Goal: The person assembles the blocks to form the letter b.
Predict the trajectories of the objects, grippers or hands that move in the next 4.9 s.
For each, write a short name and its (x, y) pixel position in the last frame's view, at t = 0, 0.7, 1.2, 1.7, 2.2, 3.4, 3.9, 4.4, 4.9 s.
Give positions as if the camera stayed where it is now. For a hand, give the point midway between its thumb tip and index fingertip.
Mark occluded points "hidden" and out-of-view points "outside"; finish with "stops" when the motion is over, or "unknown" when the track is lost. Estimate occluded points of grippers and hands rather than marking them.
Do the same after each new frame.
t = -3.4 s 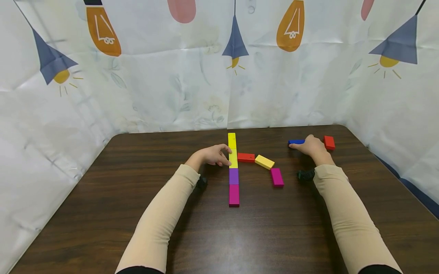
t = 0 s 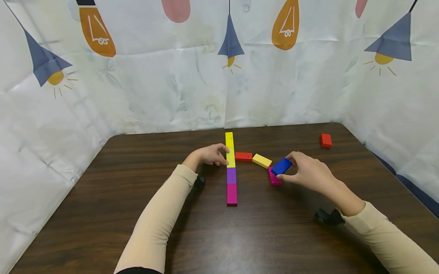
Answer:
blue block: (281, 167) (270, 186) (266, 197) (266, 196) (265, 197) (265, 194) stops
right hand: (278, 171) (267, 190) (262, 201) (262, 200) (261, 200) (266, 194) stops

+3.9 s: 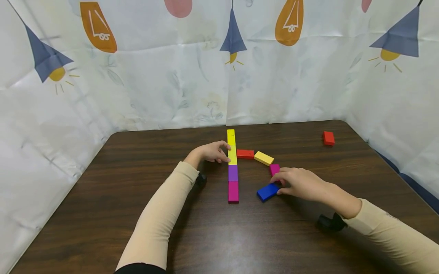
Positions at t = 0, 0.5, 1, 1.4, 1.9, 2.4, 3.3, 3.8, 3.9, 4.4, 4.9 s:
right hand: (270, 192) (271, 191) (271, 191) (271, 191) (271, 190) (277, 173) (305, 141) (320, 131) (322, 131) (326, 131) (325, 134)

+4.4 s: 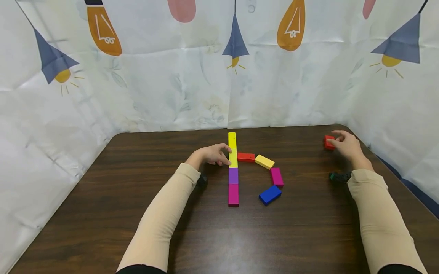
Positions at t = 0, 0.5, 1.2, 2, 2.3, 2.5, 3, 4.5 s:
red block: (329, 142) (330, 140) (330, 140) (330, 140) (329, 139) (327, 138) (321, 140) (294, 155)

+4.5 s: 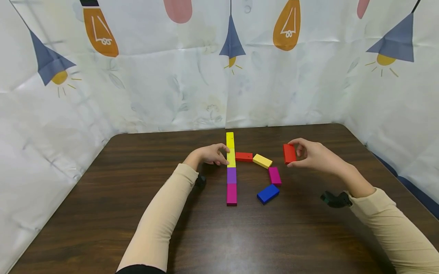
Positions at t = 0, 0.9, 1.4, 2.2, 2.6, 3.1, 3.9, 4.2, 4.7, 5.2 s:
red block: (290, 154) (268, 171) (257, 183) (251, 200) (251, 206) (251, 206) (250, 208) (249, 206) stops
right hand: (283, 156) (261, 174) (251, 186) (246, 204) (245, 209) (245, 210) (245, 209) (245, 206) stops

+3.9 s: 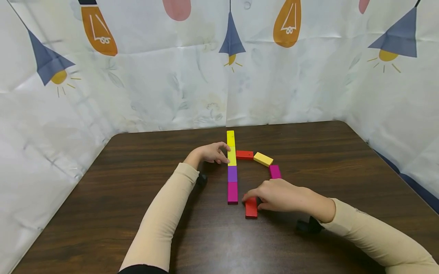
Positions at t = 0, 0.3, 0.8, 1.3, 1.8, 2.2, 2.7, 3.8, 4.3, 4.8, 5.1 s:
left hand: (223, 157) (223, 157) (223, 157) (223, 157) (223, 157) (223, 157) (222, 157) (222, 157) (220, 159) (218, 186) (217, 197)

